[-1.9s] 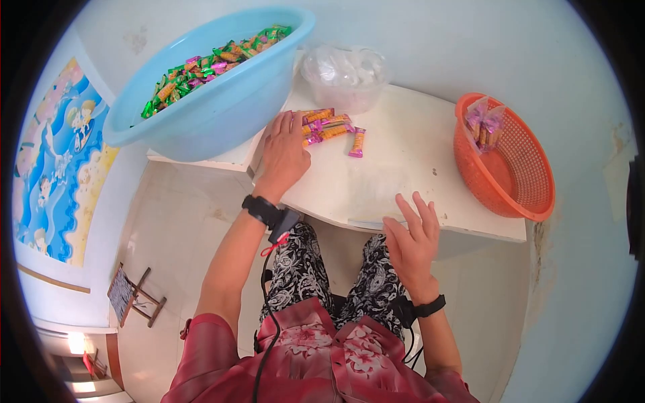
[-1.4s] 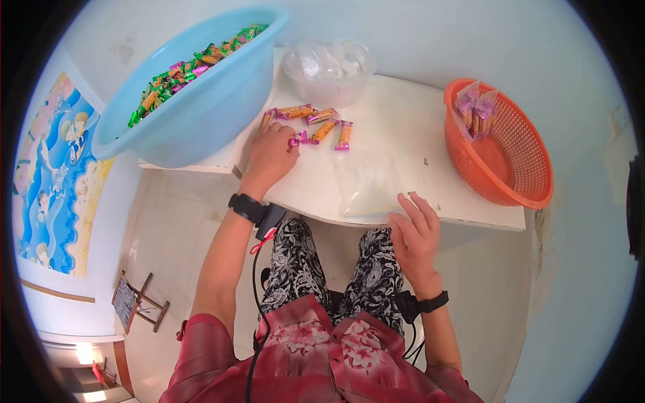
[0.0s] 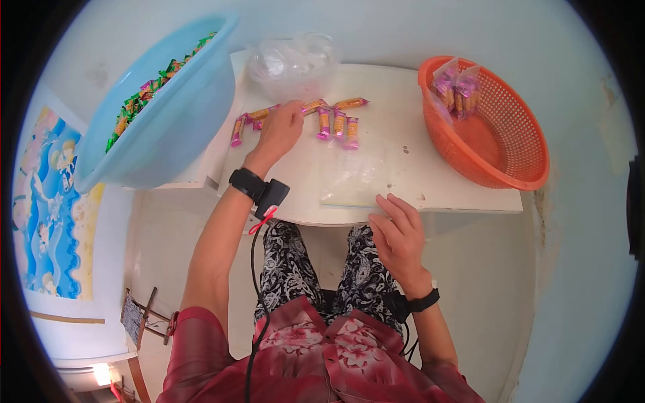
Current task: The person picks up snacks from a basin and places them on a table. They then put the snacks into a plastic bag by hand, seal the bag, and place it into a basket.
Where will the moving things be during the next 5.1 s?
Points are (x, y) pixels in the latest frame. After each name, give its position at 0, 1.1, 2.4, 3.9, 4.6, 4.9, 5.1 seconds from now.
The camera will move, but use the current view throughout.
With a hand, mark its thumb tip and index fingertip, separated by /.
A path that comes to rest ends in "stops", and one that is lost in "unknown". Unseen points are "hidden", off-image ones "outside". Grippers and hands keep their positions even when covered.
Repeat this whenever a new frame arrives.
purple and orange wrapped snack: (353, 132) (353, 132) (364, 130) (375, 235) (354, 227) (351, 224) (351, 222)
purple and orange wrapped snack: (312, 106) (311, 107) (290, 122) stops
left hand: (302, 114)/(303, 100) (305, 117)/(299, 108) (367, 133)/(353, 128) (330, 210)/(331, 205) (331, 203)/(329, 201) (326, 198)/(326, 195) (332, 204)/(334, 199)
right hand: (375, 225)/(374, 217) (377, 226)/(376, 218) (376, 223)/(372, 216) (386, 250)/(400, 238) (369, 243)/(378, 232) (366, 240)/(373, 233) (366, 238)/(373, 231)

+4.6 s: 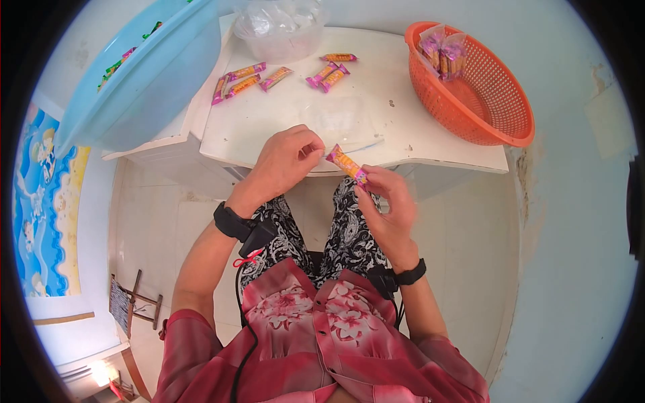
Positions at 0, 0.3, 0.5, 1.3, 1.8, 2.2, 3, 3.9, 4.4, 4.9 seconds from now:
clear zip plastic bag: (340, 125) (336, 125) (341, 128) (332, 136) (332, 141) (323, 128) (318, 141) (323, 125) (331, 129) (327, 135)
purple and orange wrapped snack: (347, 165) (343, 165) (343, 162) (298, 143) (303, 131) (291, 125) (285, 127) (292, 123) (303, 131) (305, 141)
purple and orange wrapped snack: (334, 78) (334, 78) (334, 78) (334, 78) (334, 78) (334, 78) (339, 82) (357, 167) (332, 147) (325, 140)
left hand: (319, 150)/(317, 149) (313, 145)/(313, 143) (320, 151)/(321, 146) (330, 179)/(335, 172) (311, 159)/(313, 151) (295, 149)/(295, 143) (316, 167)/(306, 158) (317, 157)/(318, 145) (333, 168)/(341, 151) (334, 173)/(340, 160)
right hand: (359, 190)/(370, 176) (356, 188)/(363, 179) (356, 185)/(363, 176) (337, 181)/(327, 147) (336, 201)/(327, 171) (361, 110)/(353, 100) (347, 90)/(345, 82) (366, 186)/(369, 171) (344, 170)/(348, 153) (346, 160)/(357, 156)

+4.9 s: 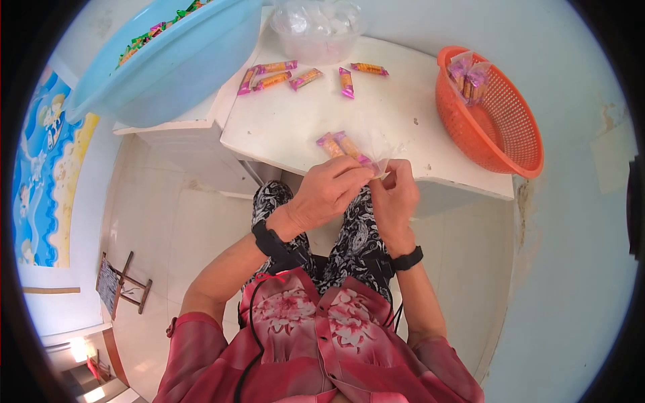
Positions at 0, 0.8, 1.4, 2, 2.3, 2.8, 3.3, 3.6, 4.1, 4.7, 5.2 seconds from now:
clear zip plastic bag: (355, 144) (360, 144) (350, 147) (353, 140) (356, 145) (356, 145) (356, 145) (359, 141) (361, 131) (366, 146) (362, 147)
purple and orange wrapped snack: (332, 147) (335, 151) (329, 152) (326, 151) (329, 155) (329, 155) (329, 155) (312, 144) (317, 144) (325, 145) (331, 147)
purple and orange wrapped snack: (352, 149) (347, 143) (338, 143) (337, 144) (340, 145) (340, 145) (340, 145) (321, 135) (327, 137) (336, 139) (340, 144)
purple and orange wrapped snack: (346, 83) (346, 83) (346, 83) (346, 83) (346, 83) (345, 80) (405, 120) (423, 166) (395, 167) (372, 153) (363, 141)
left hand: (360, 183)/(368, 171) (319, 133)/(329, 92) (338, 122)/(344, 103) (325, 116)/(328, 87) (309, 128)/(312, 101) (309, 129)/(314, 108) (336, 145)/(332, 127) (376, 171)/(372, 155) (363, 157)/(361, 152) (365, 172)/(373, 162) (342, 171)/(350, 147)
right hand: (370, 171)/(382, 169) (385, 182)/(383, 151) (364, 164)/(351, 141) (390, 166)/(380, 148) (413, 129)/(401, 121) (354, 102)/(345, 91) (415, 136)/(419, 125) (427, 191)/(435, 180) (402, 192)/(413, 179) (379, 176)/(391, 165) (380, 172)/(384, 167)

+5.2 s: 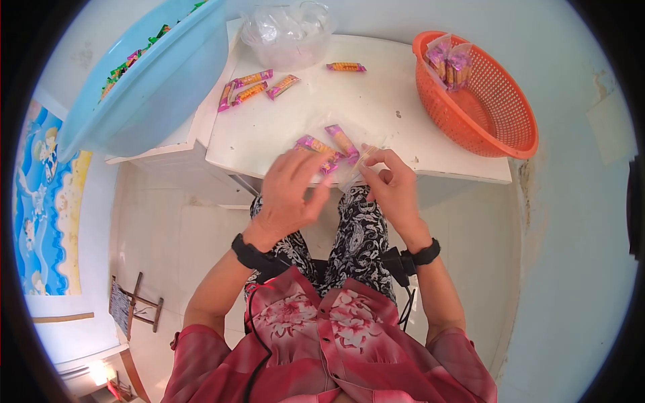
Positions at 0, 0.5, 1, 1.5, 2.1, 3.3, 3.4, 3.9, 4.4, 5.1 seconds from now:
clear zip plastic bag: (341, 149) (337, 145) (341, 145) (341, 145) (341, 145) (351, 144) (353, 144) (354, 137) (356, 146) (345, 147)
purple and orange wrapped snack: (307, 153) (313, 154) (308, 150) (308, 150) (308, 150) hidden hidden hidden hidden (328, 162)
purple and orange wrapped snack: (319, 148) (323, 146) (322, 145) (322, 145) (322, 145) hidden hidden hidden hidden (337, 151)
purple and orange wrapped snack: (282, 86) (282, 86) (282, 86) (284, 84) (359, 192) (398, 174) (394, 175) (380, 159) (360, 135) (348, 129)
left hand: (323, 176)/(325, 151) (295, 151)/(301, 109) (282, 121)/(288, 96) (278, 95)/(277, 88) (332, 193)/(353, 180) (359, 160)/(350, 154) (356, 154)/(348, 150) (360, 155)/(363, 148) (347, 158)/(352, 136) (323, 122)/(332, 99)
right hand: (363, 172)/(367, 166) (363, 176)/(357, 167) (402, 170)/(393, 169) (397, 183)/(390, 182) (376, 206)/(378, 181) (412, 192)/(416, 181) (408, 195)/(414, 182) (386, 174)/(396, 164) (376, 159)/(384, 145) (375, 147)/(374, 133)

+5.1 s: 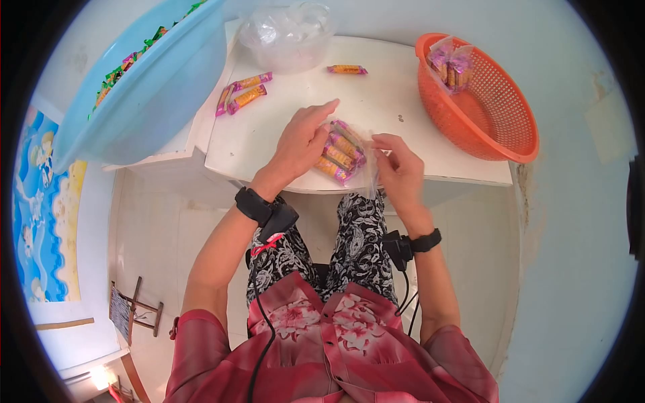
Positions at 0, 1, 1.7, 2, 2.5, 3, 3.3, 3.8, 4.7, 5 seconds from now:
clear zip plastic bag: (348, 153) (345, 156) (341, 150) (345, 150) (345, 150) (345, 150) (345, 150) (340, 147) (363, 150) (364, 158)
purple and orange wrapped snack: (247, 98) (247, 98) (247, 98) (247, 98) (249, 95) (325, 146) (371, 197) (424, 177) (391, 176) (369, 168)
left hand: (325, 128)/(333, 104) (308, 117)/(313, 105) (318, 128)/(316, 115) (305, 126)/(304, 111) (248, 107)/(249, 90) (315, 156)/(328, 118) (353, 203)/(384, 170) (385, 164)/(371, 157) (379, 166)/(376, 161) (352, 160)/(356, 140)
right hand: (377, 153)/(376, 138) (406, 146)/(397, 130) (378, 116)/(366, 104) (376, 135)/(387, 115) (398, 162)/(401, 143) (388, 180)/(394, 150) (379, 210)/(379, 189) (433, 195)/(440, 184) (389, 189)/(397, 172) (377, 188)/(385, 170)

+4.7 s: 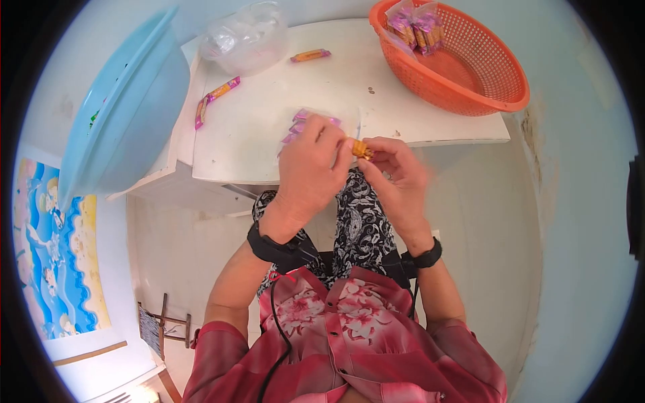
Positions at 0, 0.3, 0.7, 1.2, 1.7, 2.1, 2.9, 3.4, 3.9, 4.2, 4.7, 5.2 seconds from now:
clear zip plastic bag: (322, 129) (328, 137) (314, 142) (309, 146) (307, 145) (294, 141) (296, 135) (296, 135) (311, 140) (311, 140) (306, 138) (305, 136)
purple and orange wrapped snack: hidden hidden (313, 132) (310, 136) (306, 134) (298, 132) (301, 131) (301, 131) (308, 131) hidden hidden hidden
purple and orange wrapped snack: hidden (322, 121) (320, 121) (318, 125) (310, 123) stops
purple and orange wrapped snack: (358, 149) (336, 146) (318, 149) (306, 156) (303, 157) (298, 150) (301, 150) (306, 151) stops
purple and orange wrapped snack: (223, 90) (223, 90) (223, 90) (223, 90) (223, 90) (223, 90) (233, 93) (351, 169) (364, 145) (334, 140) (318, 134) (314, 133)
left hand: (346, 142)/(341, 138) (313, 141)/(312, 121) (283, 164)/(280, 133) (290, 168)/(290, 140) (289, 166)/(286, 148) (246, 133)/(239, 113) (227, 102)/(228, 91) (319, 173)/(347, 137) (270, 147)/(262, 115) (277, 148)/(269, 117) stops
right hand: (361, 163)/(366, 144) (352, 165)/(358, 145) (340, 169)/(344, 148) (326, 175)/(327, 155) (325, 182)/(323, 153) (331, 180)/(331, 142) (369, 174)/(366, 158) (356, 181)/(359, 154) (377, 157)/(387, 145) (348, 146)/(357, 137) (345, 133)/(343, 126) (344, 127)/(340, 129)

